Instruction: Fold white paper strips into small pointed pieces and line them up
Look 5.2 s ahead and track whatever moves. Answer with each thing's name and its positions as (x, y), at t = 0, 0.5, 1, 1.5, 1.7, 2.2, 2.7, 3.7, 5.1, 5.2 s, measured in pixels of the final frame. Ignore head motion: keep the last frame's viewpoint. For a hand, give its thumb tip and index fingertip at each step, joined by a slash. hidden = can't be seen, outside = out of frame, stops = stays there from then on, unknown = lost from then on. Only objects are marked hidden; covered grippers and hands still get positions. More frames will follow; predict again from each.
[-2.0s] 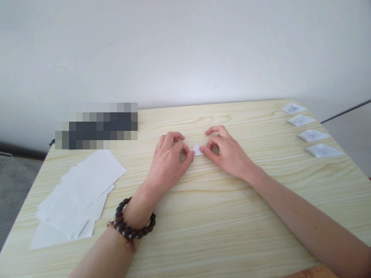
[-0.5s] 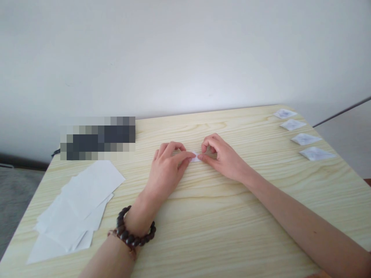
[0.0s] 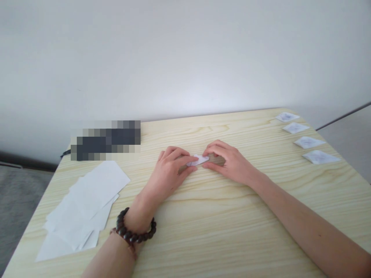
small folded white paper boat: (198, 161) (197, 162) (199, 164) (199, 164) (197, 162) (198, 164) (199, 162) (200, 170) (198, 164) (198, 161)
left hand: (195, 168)/(198, 160) (197, 166)/(199, 160) (196, 163)/(197, 162) (196, 161)/(196, 164) (200, 166)/(197, 163) (198, 164)/(199, 165) (195, 160)/(195, 165) (199, 167)/(198, 170) (195, 161)/(195, 170) (194, 157)/(196, 162)
right hand: (203, 166)/(202, 160) (206, 161)/(203, 162) (206, 168)/(206, 172) (205, 164)/(208, 171) (206, 163)/(209, 171) (206, 162)/(211, 170) (206, 162)/(210, 169) (205, 171)/(217, 178) (206, 167)/(214, 176) (207, 165)/(212, 172)

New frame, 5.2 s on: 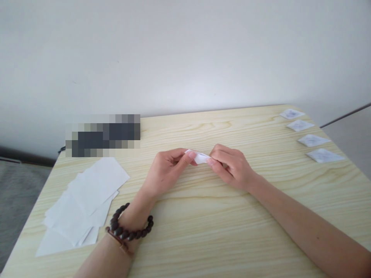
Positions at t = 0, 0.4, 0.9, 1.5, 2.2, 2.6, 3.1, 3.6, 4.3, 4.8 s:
left hand: (196, 154)/(198, 159) (200, 154)/(200, 159) (200, 161)/(203, 155) (195, 160)/(194, 150) (188, 162)/(182, 173) (193, 163)/(185, 172) (194, 164)/(191, 167) (193, 164)/(189, 171) (203, 166)/(202, 160) (200, 163)/(201, 162)
right hand: (209, 161)/(214, 169) (204, 169)/(210, 173) (205, 168)/(215, 175) (206, 161)/(210, 169) (206, 158)/(209, 165) (209, 160)/(208, 165) stops

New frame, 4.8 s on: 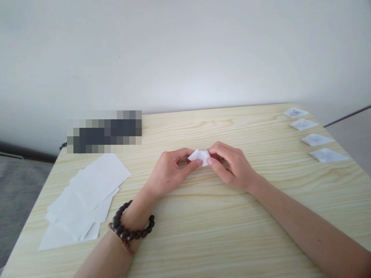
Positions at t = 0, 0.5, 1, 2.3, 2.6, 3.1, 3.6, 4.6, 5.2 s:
small folded white paper boat: (200, 157) (201, 161) (201, 158) (201, 162) (202, 169) (202, 165) (206, 161) (204, 166) (202, 144)
left hand: (202, 160)/(203, 160) (199, 156)/(199, 157) (204, 162)/(201, 155) (203, 163)/(201, 165) (206, 168)/(202, 174) (199, 156)/(199, 164) (203, 158)/(203, 157) (202, 160)/(202, 164) (188, 142)/(188, 142)
right hand: (209, 160)/(210, 162) (208, 162)/(206, 165) (210, 156)/(211, 163) (206, 169)/(218, 173) (207, 166)/(211, 172) (204, 177)/(217, 176) (205, 169)/(215, 176) (208, 163)/(209, 167) (217, 144)/(211, 144)

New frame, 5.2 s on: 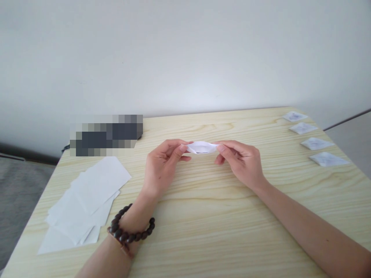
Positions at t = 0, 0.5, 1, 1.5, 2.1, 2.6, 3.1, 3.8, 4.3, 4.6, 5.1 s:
small folded white paper boat: (202, 148) (203, 147) (202, 155) (201, 155) (202, 156) (201, 161) stops
left hand: (188, 145)/(189, 145) (185, 148)/(187, 148) (199, 167)/(196, 152) (196, 159)/(191, 157) (199, 160)/(191, 152) (198, 163)/(199, 160) (198, 163)/(197, 162) (195, 164)/(199, 164) (200, 170)/(201, 164) (200, 167)/(201, 165) (197, 164)/(199, 164)
right hand: (217, 148)/(211, 147) (220, 150)/(215, 147) (210, 161)/(209, 155) (214, 159)/(213, 155) (208, 161)/(214, 149) (209, 164)/(210, 164) (206, 164)/(207, 163) (206, 161)/(206, 160) (210, 166)/(209, 164) (209, 166)/(207, 167) (207, 165)/(206, 166)

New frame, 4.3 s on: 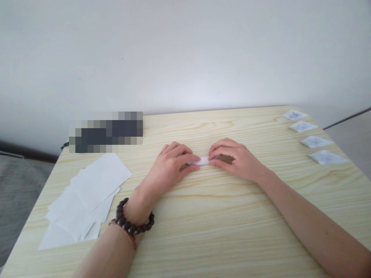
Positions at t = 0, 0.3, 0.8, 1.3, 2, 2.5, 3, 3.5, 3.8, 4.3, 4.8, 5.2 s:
left hand: (200, 167)/(201, 161) (200, 164)/(200, 163) (197, 161)/(198, 162) (200, 163)/(200, 163) (195, 157)/(197, 150) (195, 160)/(196, 153) (196, 161)/(199, 160) (196, 161)/(198, 161) (194, 158)/(198, 155) (194, 157)/(198, 157) (193, 163)/(199, 159) (195, 163)/(200, 162)

